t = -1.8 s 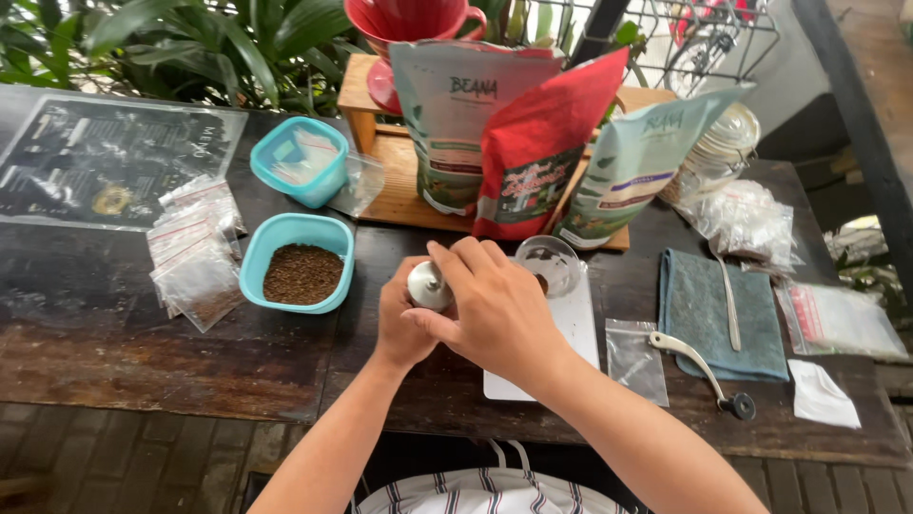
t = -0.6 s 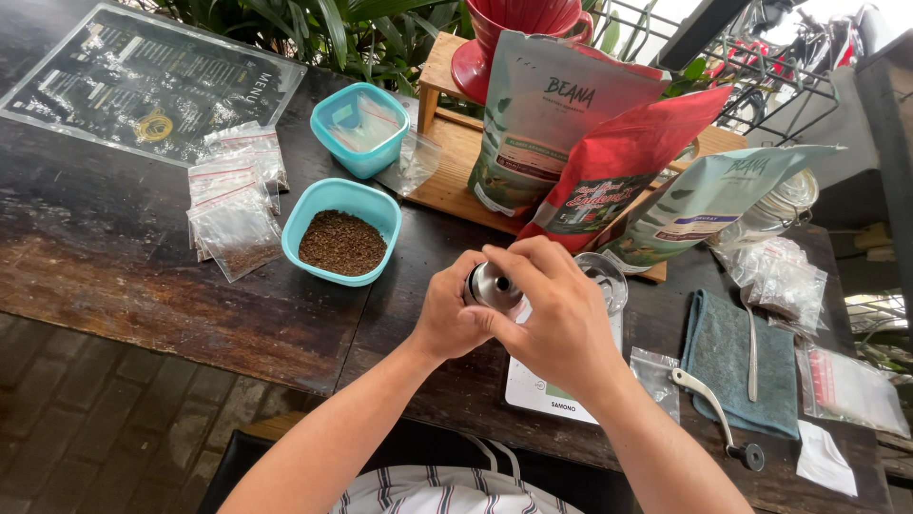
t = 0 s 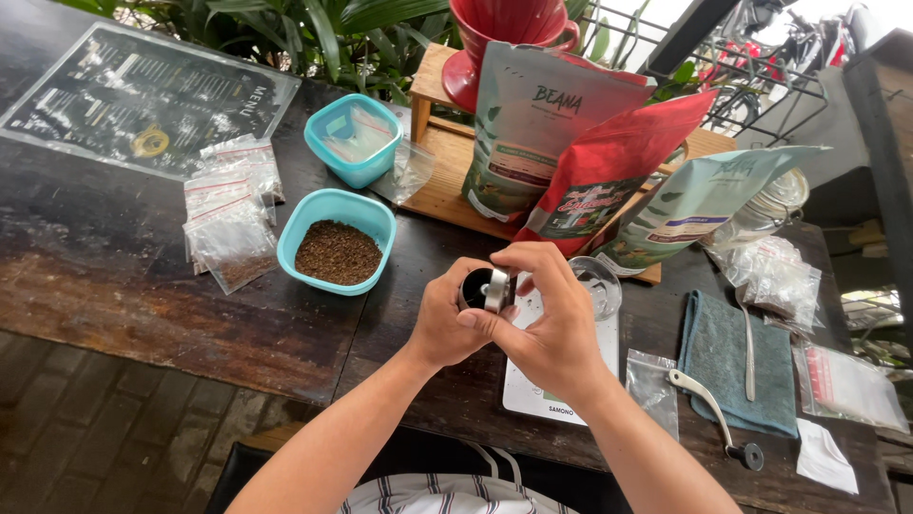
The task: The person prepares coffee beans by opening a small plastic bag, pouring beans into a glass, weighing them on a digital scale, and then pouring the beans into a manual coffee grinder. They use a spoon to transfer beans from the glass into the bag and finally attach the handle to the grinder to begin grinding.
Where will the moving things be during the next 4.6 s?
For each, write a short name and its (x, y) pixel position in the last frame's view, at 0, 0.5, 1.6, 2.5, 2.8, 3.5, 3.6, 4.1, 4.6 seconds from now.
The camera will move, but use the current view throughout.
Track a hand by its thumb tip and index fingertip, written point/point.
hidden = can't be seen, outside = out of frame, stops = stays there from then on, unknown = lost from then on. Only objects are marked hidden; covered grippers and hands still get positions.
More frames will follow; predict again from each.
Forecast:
steel manual coffee grinder body: (478, 291) (486, 296) (478, 299) (480, 298) (486, 298) (496, 302) stops
round steel grinder lid: (498, 291) (544, 299) (669, 340) stops
clear drinking glass: (595, 287) (595, 287) (595, 287) (589, 292) (587, 298) (591, 303) (595, 304) (614, 310) (606, 312)
left hand: (514, 303)/(496, 281) (519, 319)/(502, 285) (516, 306)/(500, 287) (516, 308)/(499, 286) (519, 310)/(504, 285) (528, 315)/(512, 284) stops
right hand: (464, 311)/(495, 256) (506, 323)/(553, 285) (646, 345)/(675, 319) (550, 321)/(601, 245) (549, 325)/(607, 252) (550, 325)/(613, 262) (550, 326)/(616, 260) (566, 331)/(648, 266) (558, 333)/(642, 264)

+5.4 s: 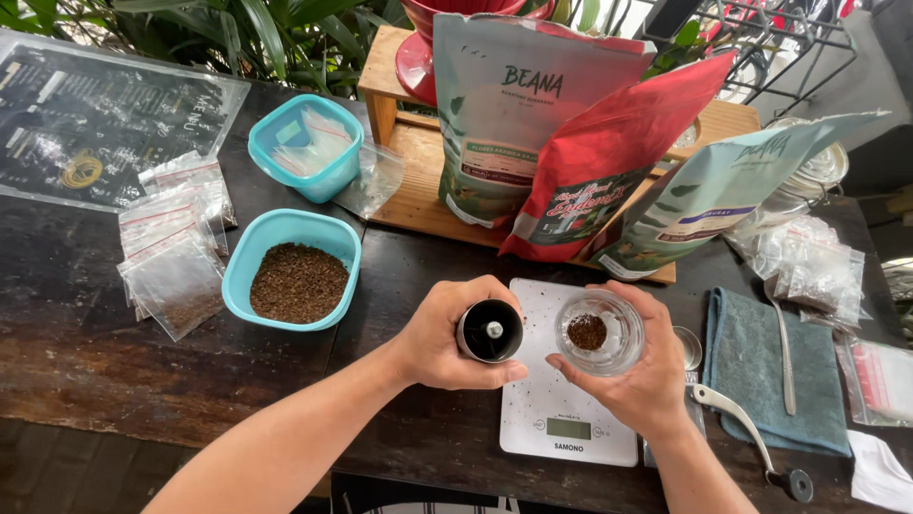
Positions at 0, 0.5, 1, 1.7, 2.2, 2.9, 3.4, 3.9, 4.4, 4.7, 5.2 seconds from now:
steel manual coffee grinder body: (489, 331) (499, 345) (501, 356) (501, 354) (503, 359) (504, 369) (502, 373) (504, 375) (503, 377) (503, 376) (491, 361)
clear drinking glass: (598, 333) (627, 340) (611, 360) (578, 345) (569, 351) (555, 364) (542, 368) (535, 371) (535, 371) (525, 370) (533, 347)
left hand: (525, 372)/(512, 326) (529, 381)/(517, 340) (530, 393)/(520, 349) (528, 391)/(518, 344) (528, 395)/(522, 347) (522, 412)/(517, 362) (515, 412)/(513, 371) (506, 413)/(516, 371) (503, 413)/(513, 378) (504, 414)/(527, 364) (501, 397)/(508, 357)
right hand: (552, 362)/(613, 288) (575, 368)/(640, 289) (558, 405)/(609, 289) (548, 377)/(549, 280) (545, 369)/(527, 283) (538, 371)/(510, 302) (530, 369)/(496, 308) (520, 376)/(486, 321) (522, 373)/(479, 330) (514, 382)/(472, 325) (512, 365)/(488, 282)

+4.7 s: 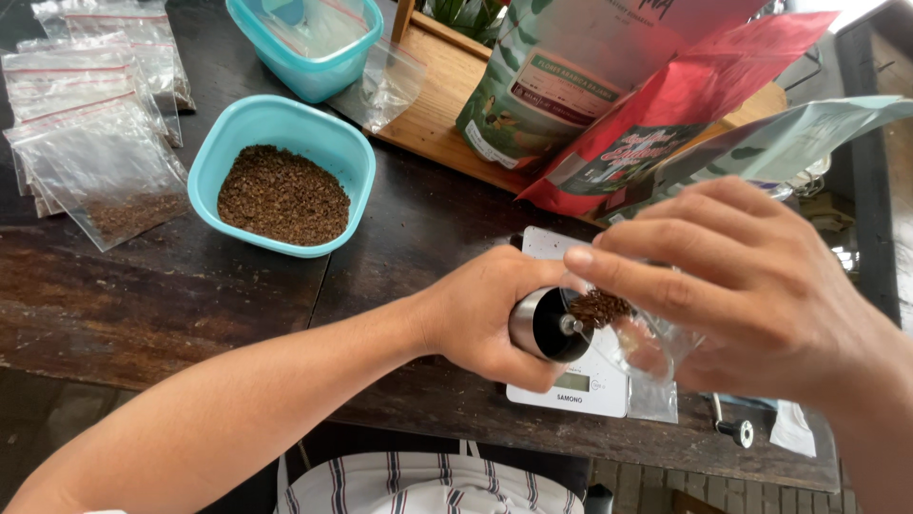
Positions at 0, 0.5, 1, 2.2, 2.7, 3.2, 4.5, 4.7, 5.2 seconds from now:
steel manual coffee grinder body: (551, 324) (546, 307) (542, 304) (535, 290) (536, 299) (538, 304) (535, 317) stops
clear drinking glass: (632, 317) (628, 295) (626, 290) hidden (601, 287) (604, 290) (610, 271) stops
left hand: (547, 364)/(582, 313) (551, 347)/(571, 304) (546, 347)/(567, 308) (543, 333)/(550, 308) (543, 340)/(546, 311) (549, 348)/(554, 316) (536, 359)/(515, 331) (536, 358)/(515, 324) (535, 354)/(519, 316)
right hand: (614, 330)/(577, 262) (600, 312)/(588, 215) (601, 295)/(606, 194) unknown

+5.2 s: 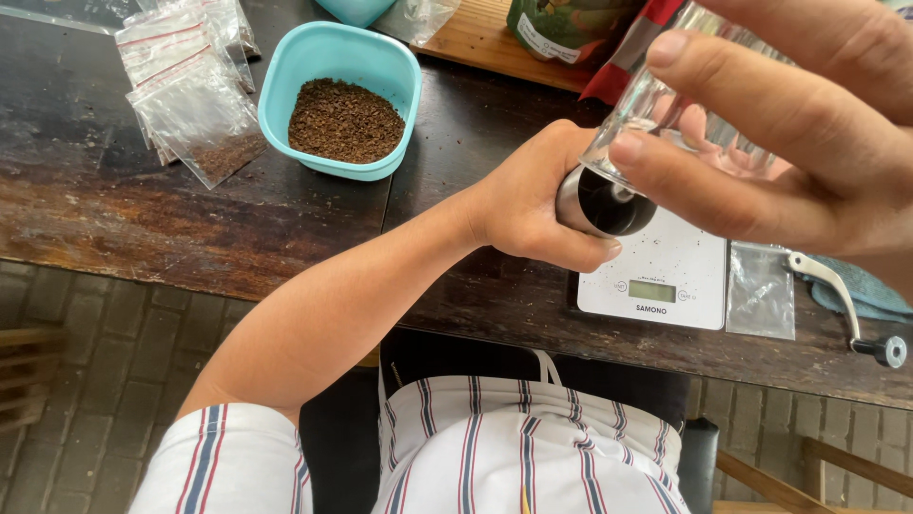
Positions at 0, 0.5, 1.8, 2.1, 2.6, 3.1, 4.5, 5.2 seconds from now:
steel manual coffee grinder body: (606, 201) (605, 196) (603, 179) (606, 173) (608, 168) (609, 168) (593, 141) (594, 145)
clear drinking glass: (685, 114) (707, 99) (730, 111) (725, 109) (721, 127) (740, 124) (733, 138) (745, 130)
left hand: (610, 241)/(589, 200) (609, 239)/(587, 202) (612, 221)/(595, 193) (612, 218)/(619, 182) (618, 214)/(633, 173) (618, 216)/(640, 174) (624, 185)/(636, 141) (624, 189)/(637, 149)
right hand: (744, 82)/(626, 131) (698, 120)/(634, 137) (669, 76)/(628, 74) (759, 81)/(639, 64) (682, 139)/(724, 38) (679, 176)/(775, 41) (676, 191)/(736, 97) (686, 184)/(739, 84)

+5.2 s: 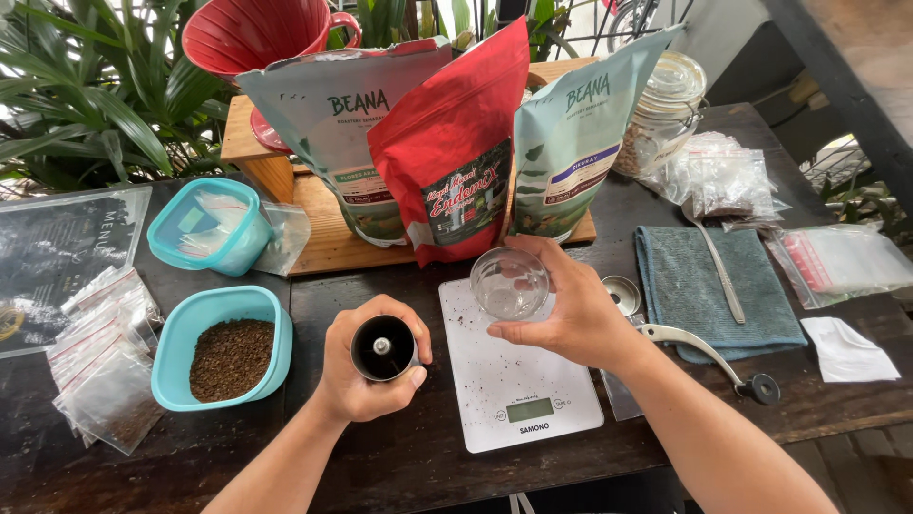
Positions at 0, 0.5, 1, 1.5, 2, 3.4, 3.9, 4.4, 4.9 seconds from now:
steel manual coffee grinder body: (384, 348) (388, 351) (388, 353) (388, 353) (407, 352) (404, 361) (406, 359) (403, 364) (402, 368)
round steel grinder lid: (621, 296) (621, 296) (621, 296) (611, 293) (590, 274) (392, 360) (390, 359) (394, 364) (392, 367)
left hand: (424, 369)/(418, 339) (430, 374)/(423, 349) (431, 373)/(424, 355) (430, 373)/(426, 355) (435, 380)/(430, 356) (414, 394)/(437, 331) (426, 384)/(432, 335) (423, 393)/(430, 338) (411, 402)/(429, 335)
right hand: (491, 334)/(505, 244) (580, 254)/(598, 215) (589, 281)/(618, 253) (583, 306)/(612, 276) (573, 295)/(608, 237) (395, 404)/(415, 345) (400, 393)/(410, 337) (402, 398)/(416, 334) (398, 407)/(417, 313)

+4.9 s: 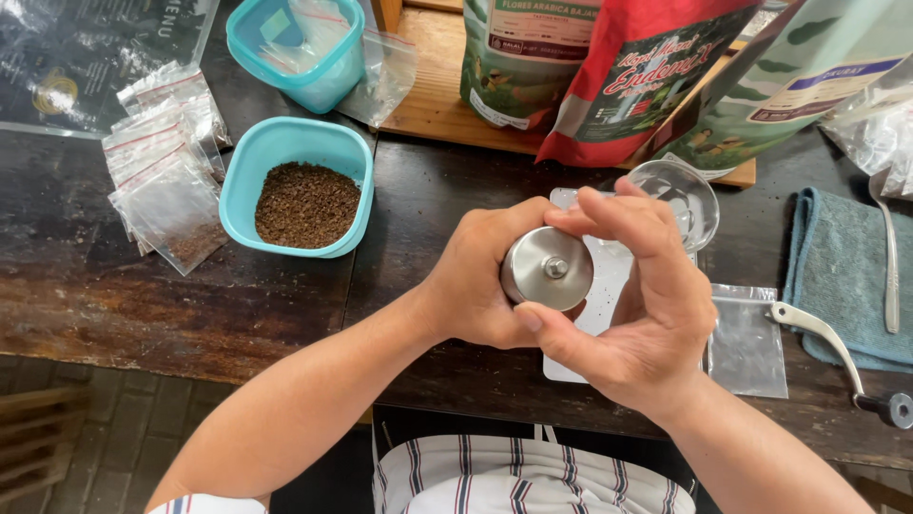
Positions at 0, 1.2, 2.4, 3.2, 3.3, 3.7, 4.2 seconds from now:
left hand: (560, 317)/(572, 242) (567, 303)/(563, 234) (565, 304)/(564, 228) (570, 302)/(566, 227) (567, 304)/(566, 228) (565, 298)/(565, 225) (565, 296)/(565, 225)
right hand: (523, 316)/(584, 210) (529, 307)/(574, 223) (533, 302)/(574, 226) (536, 302)/(570, 225) (536, 300)/(570, 229) (531, 299)/(566, 229) (528, 298)/(565, 228)

